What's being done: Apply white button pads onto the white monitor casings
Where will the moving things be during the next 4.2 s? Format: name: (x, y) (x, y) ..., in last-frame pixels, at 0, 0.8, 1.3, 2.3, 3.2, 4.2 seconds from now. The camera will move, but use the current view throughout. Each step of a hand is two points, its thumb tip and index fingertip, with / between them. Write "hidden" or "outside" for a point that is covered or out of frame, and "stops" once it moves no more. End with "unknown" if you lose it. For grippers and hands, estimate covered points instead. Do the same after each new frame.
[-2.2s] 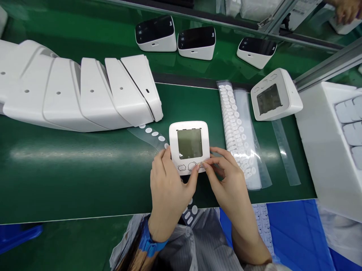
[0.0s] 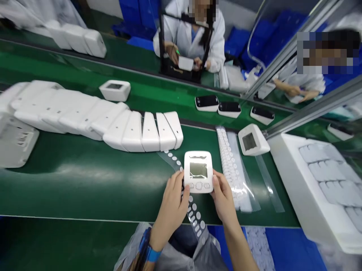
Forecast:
white monitor casing with grey screen: (199, 172) (175, 67) (198, 80) (198, 80) hidden hidden
white monitor casing with grey screen: (253, 140) (253, 140) (253, 140) (197, 174) (192, 172) (189, 169)
clear strip of white button pads: (187, 192) (176, 187) (170, 184) (161, 210) (169, 201) (162, 201)
right hand: (214, 176)/(209, 169) (179, 71)/(184, 70) (240, 112)/(244, 110) (194, 180)/(183, 168) (193, 197)/(191, 161) (172, 197)/(168, 200)

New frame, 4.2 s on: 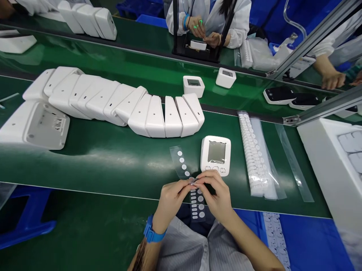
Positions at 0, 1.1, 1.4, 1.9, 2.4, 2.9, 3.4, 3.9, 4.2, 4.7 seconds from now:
clear strip of white button pads: (191, 184) (202, 168) stops
left hand: (193, 185)/(195, 185) (202, 170)/(205, 163) (203, 171)/(205, 165) stops
right hand: (199, 182)/(196, 183) (214, 168)/(212, 170) (214, 167)/(213, 170) (213, 167)/(212, 170) (213, 167)/(212, 171) (213, 168)/(213, 170) (213, 168)/(213, 171) (213, 169)/(213, 171) (216, 168)/(214, 170) (216, 170)/(215, 170)

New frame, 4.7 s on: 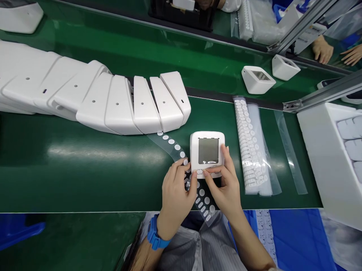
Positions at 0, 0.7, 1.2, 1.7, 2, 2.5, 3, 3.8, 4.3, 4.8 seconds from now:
clear strip of white button pads: (188, 176) (188, 176) (183, 182) (172, 182) (172, 182) (172, 180) (185, 171) (185, 149) stops
left hand: (193, 172)/(194, 168) (195, 172)/(193, 167) (183, 189)/(181, 166) (176, 190)/(179, 177) (177, 190)/(179, 179) (176, 189)/(179, 175) (196, 180)/(189, 162) (213, 174)/(199, 152) stops
right hand: (207, 173)/(206, 173) (206, 173)/(206, 176) (205, 182)/(205, 184) (187, 192)/(178, 192) (186, 192)/(176, 195) (187, 192)/(180, 193) (226, 171)/(223, 174) (223, 168)/(221, 172) stops

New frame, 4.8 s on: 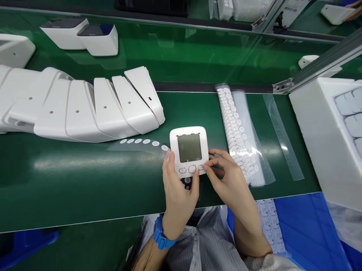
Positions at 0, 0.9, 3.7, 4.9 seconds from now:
white monitor casing with grey screen: (15, 50) (15, 50) hidden (198, 105)
left hand: (196, 170)/(174, 149) (197, 169)/(174, 148) (206, 169)/(180, 150) (185, 174)/(173, 151)

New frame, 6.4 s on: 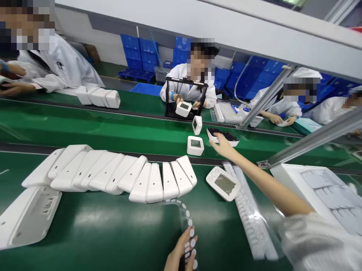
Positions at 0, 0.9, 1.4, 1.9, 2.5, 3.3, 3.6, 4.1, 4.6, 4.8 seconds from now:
white monitor casing with grey screen: (223, 184) (223, 184) (223, 184) (223, 184) (223, 184) (219, 215) (216, 238) (213, 227) stops
white monitor casing with grey screen: (196, 145) (210, 150) (206, 164) (207, 179) (199, 174) stops
clear strip of white button pads: (189, 227) (189, 230) (190, 239) (190, 243) (190, 243) (190, 243) (186, 245) (191, 241) stops
left hand: (193, 250)/(191, 227) (196, 253)/(192, 226) (196, 253)/(192, 228) (196, 256)/(193, 230) (196, 256)/(193, 229) (195, 259)/(188, 226) (192, 263)/(185, 230) (195, 264)/(188, 231) (192, 262)/(191, 234) (192, 262)/(191, 235)
right hand: (208, 142)/(211, 135) (200, 147)/(212, 140) (203, 172)/(207, 152) (202, 189)/(207, 166) (200, 187)/(199, 161) (219, 230)/(221, 193) (226, 234)/(202, 221) (217, 242)/(201, 240) (196, 254)/(192, 259) (196, 255)/(192, 261)

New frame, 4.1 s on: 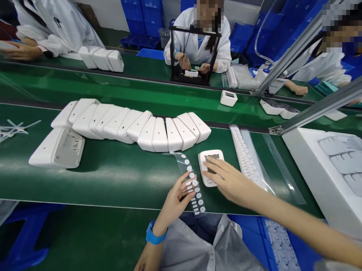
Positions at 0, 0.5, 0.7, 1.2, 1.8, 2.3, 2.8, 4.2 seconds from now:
clear strip of white button pads: (192, 183) (191, 183) (191, 182) (191, 183) (195, 182) (198, 179) stops
left hand: (193, 192)/(189, 172) (191, 191)/(192, 174) (191, 191)/(192, 174) (190, 190)/(193, 176) (199, 183)/(196, 173) (203, 180)/(202, 174) stops
right hand: (214, 179)/(199, 175) (194, 185)/(191, 186) (194, 185)/(190, 187) (194, 184)/(192, 187) (215, 180)/(213, 182) (212, 178)/(211, 181) stops

